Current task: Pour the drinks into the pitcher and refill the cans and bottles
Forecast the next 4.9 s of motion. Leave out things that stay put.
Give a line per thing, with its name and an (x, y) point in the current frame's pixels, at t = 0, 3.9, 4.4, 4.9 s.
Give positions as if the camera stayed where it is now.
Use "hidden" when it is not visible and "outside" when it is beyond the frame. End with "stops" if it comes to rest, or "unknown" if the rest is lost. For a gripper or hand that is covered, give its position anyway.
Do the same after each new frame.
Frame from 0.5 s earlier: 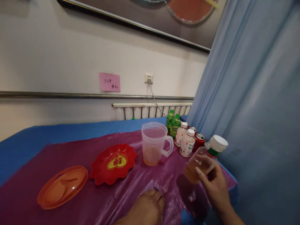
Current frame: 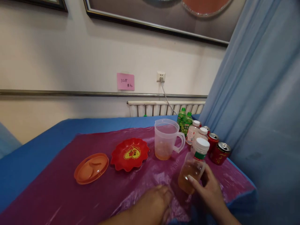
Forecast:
clear tea bottle with green neck label: hidden (166, 111) (172, 110) (181, 116)

